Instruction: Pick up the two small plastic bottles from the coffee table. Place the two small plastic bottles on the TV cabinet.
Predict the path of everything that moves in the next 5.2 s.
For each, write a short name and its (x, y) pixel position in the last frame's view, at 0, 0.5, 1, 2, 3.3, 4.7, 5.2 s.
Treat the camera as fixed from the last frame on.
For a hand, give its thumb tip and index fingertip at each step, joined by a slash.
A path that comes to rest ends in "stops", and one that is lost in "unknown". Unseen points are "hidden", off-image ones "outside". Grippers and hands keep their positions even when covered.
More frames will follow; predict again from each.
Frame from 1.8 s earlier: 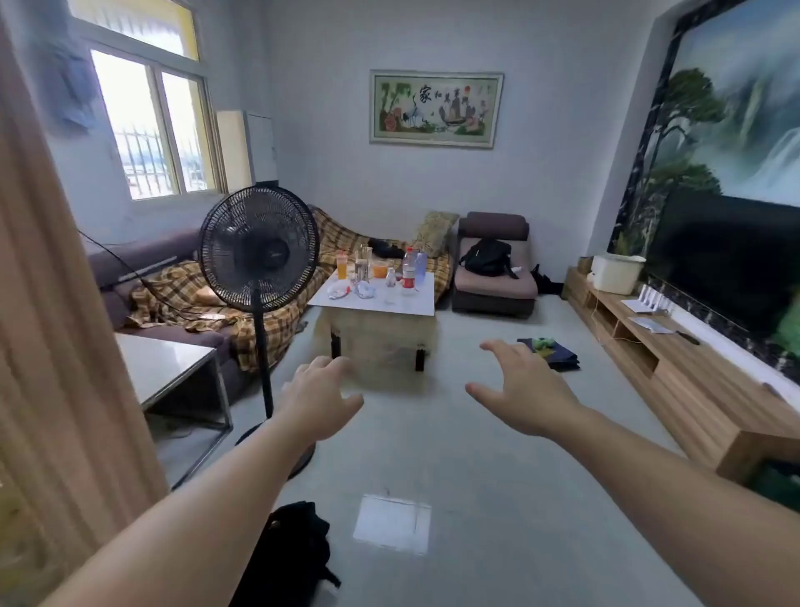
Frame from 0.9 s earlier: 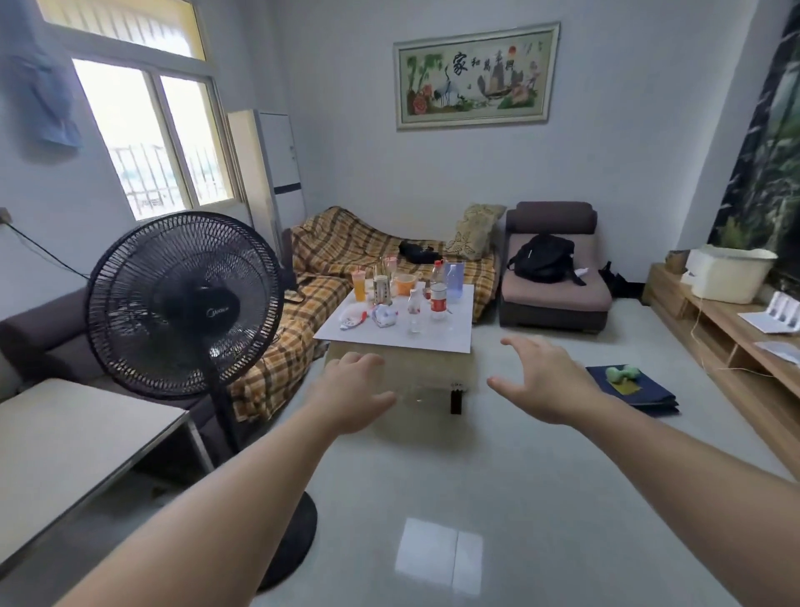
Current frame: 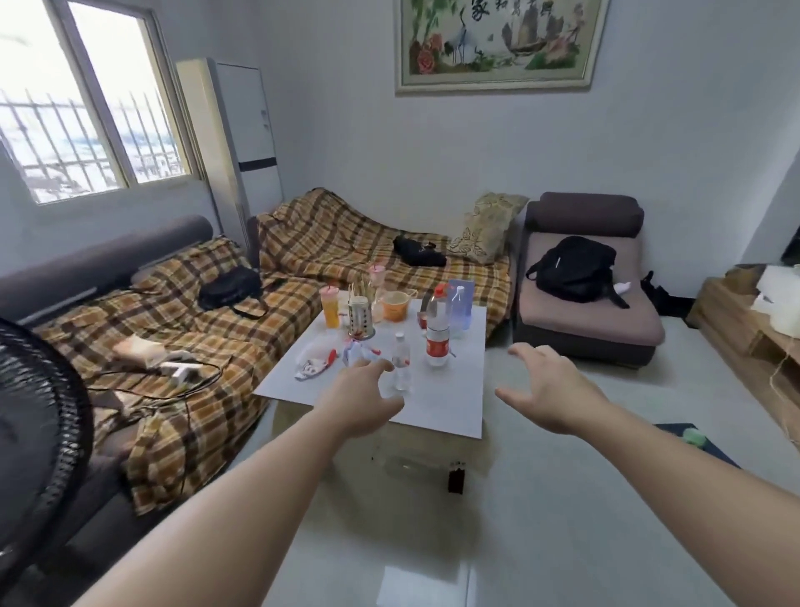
small plastic bottle with red and white label: (400, 362) (400, 362) (400, 362) (435, 346) (443, 308) (543, 299) (629, 384)
small clear unlabelled plastic bottle: (458, 313) (458, 313) (458, 313) (458, 307) (468, 316) (609, 338) (720, 498)
left hand: (400, 395)/(393, 363) (429, 303)/(417, 291) (409, 318)/(404, 311) (434, 329)/(434, 331) (466, 303)/(466, 301) (556, 265)/(568, 261) (652, 341)/(687, 339)
right hand: (494, 385)/(508, 347) (483, 291)/(489, 274) (455, 296)/(457, 287) (465, 292)/(464, 287) (470, 286)/(468, 287) (605, 288)/(620, 282) (736, 425)/(744, 435)

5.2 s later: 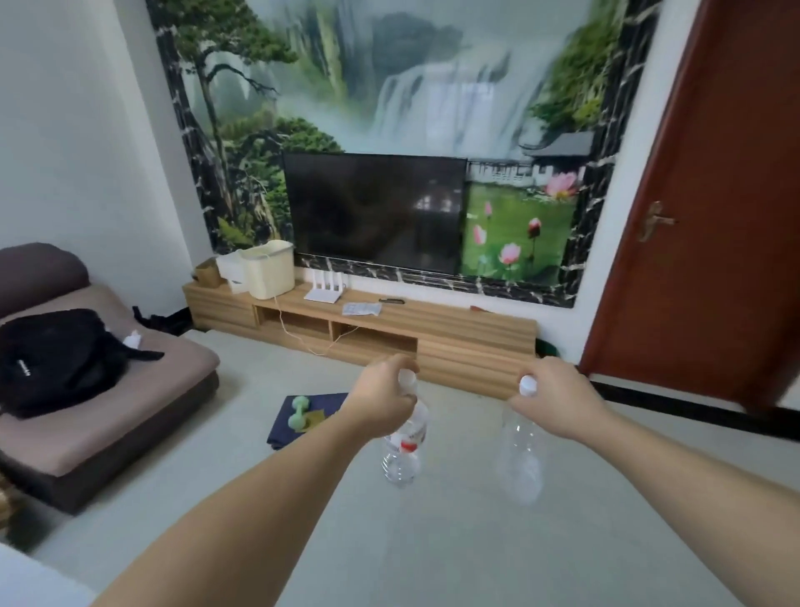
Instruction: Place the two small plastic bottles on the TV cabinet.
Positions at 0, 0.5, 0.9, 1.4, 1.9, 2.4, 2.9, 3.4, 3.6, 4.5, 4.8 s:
small plastic bottle with red and white label: (404, 437) (518, 417) (518, 365) (489, 304) (488, 276) (486, 256) (487, 266) (496, 295) (498, 297) stops
small clear unlabelled plastic bottle: (522, 444) (621, 440) (610, 384) (550, 311) (533, 281) (524, 258) (516, 268) (511, 295) (511, 299) stops
left hand: (406, 391)/(418, 367) (533, 371)/(528, 365) (535, 329)/(529, 320) (502, 280)/(498, 274) (496, 256)/(494, 252) (491, 239)/(489, 237) (487, 254)/(490, 252) (495, 283)/(496, 281) (498, 285)/(498, 284) stops
right hand: (521, 400)/(533, 402) (625, 391)/(627, 385) (602, 347)/(608, 345) (546, 287)/(552, 284) (529, 260)/(534, 258) (524, 241)/(526, 240) (520, 256)/(518, 253) (513, 283)/(512, 282) (512, 286)/(512, 286) (517, 291)/(518, 291) (518, 290)/(518, 289)

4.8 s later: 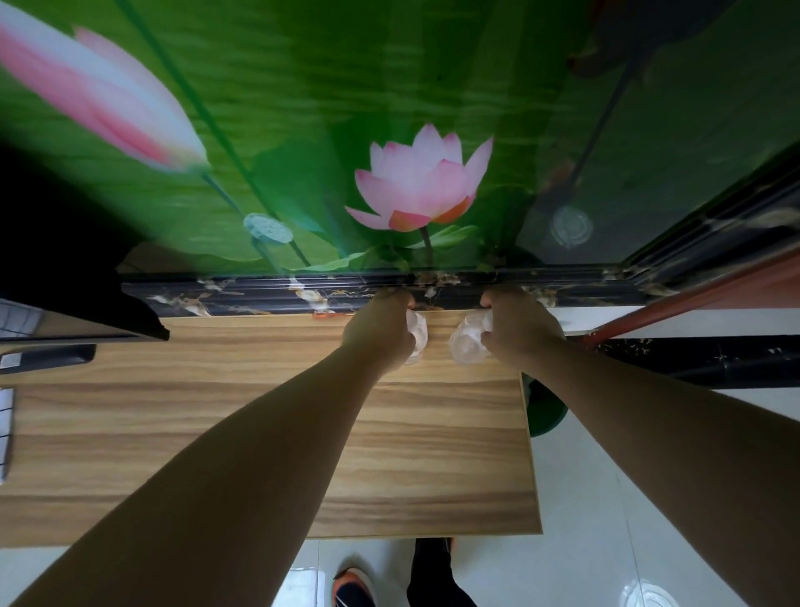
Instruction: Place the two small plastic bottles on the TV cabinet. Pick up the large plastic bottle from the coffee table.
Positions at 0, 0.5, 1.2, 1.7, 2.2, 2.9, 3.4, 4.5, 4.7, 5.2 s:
left hand: (403, 331)/(412, 299) (384, 314)/(387, 275) unknown
right hand: (490, 329)/(485, 305) (492, 309)/(499, 266) unknown

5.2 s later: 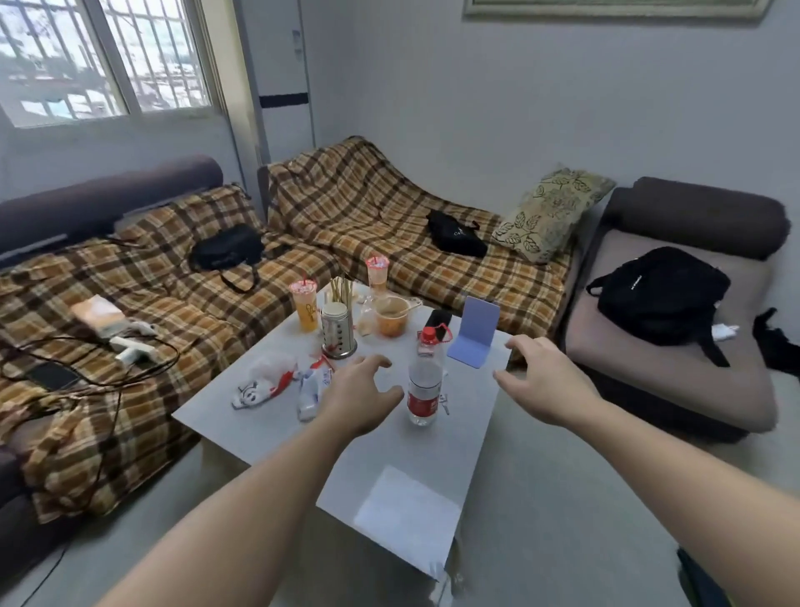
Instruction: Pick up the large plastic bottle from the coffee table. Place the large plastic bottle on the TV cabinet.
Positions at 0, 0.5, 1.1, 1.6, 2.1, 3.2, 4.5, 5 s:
large plastic bottle with red cap and label: (425, 379) (425, 379) (425, 375) (429, 371) (433, 345) outside hidden hidden
left hand: (401, 386)/(389, 362) (416, 365)/(399, 347) (439, 376)/(416, 355) (437, 374)/(418, 353) (437, 354)/(422, 324) unknown
right hand: (496, 365)/(506, 339) (439, 326)/(454, 313) (418, 336)/(421, 330) (419, 332)/(427, 328) (427, 290)/(439, 291) unknown

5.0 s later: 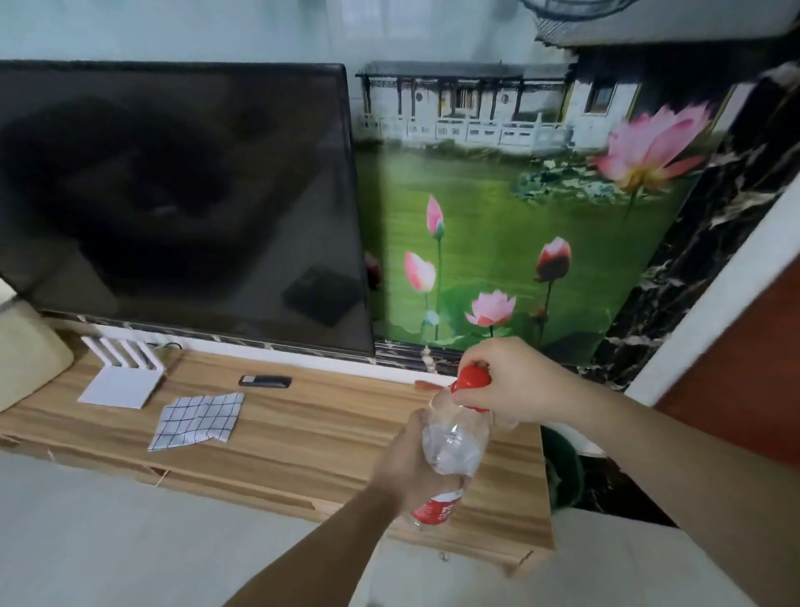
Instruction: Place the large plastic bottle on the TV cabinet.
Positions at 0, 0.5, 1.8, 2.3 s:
large plastic bottle with red cap and label: (452, 446) (424, 347) (430, 365) (430, 364)
left hand: (472, 481)/(439, 416) (434, 380)/(428, 336) (444, 383)/(425, 360) (444, 383)/(424, 359)
right hand: (449, 397)/(466, 392) (428, 330)/(428, 328) (437, 353)/(431, 350) (435, 353)/(429, 347)

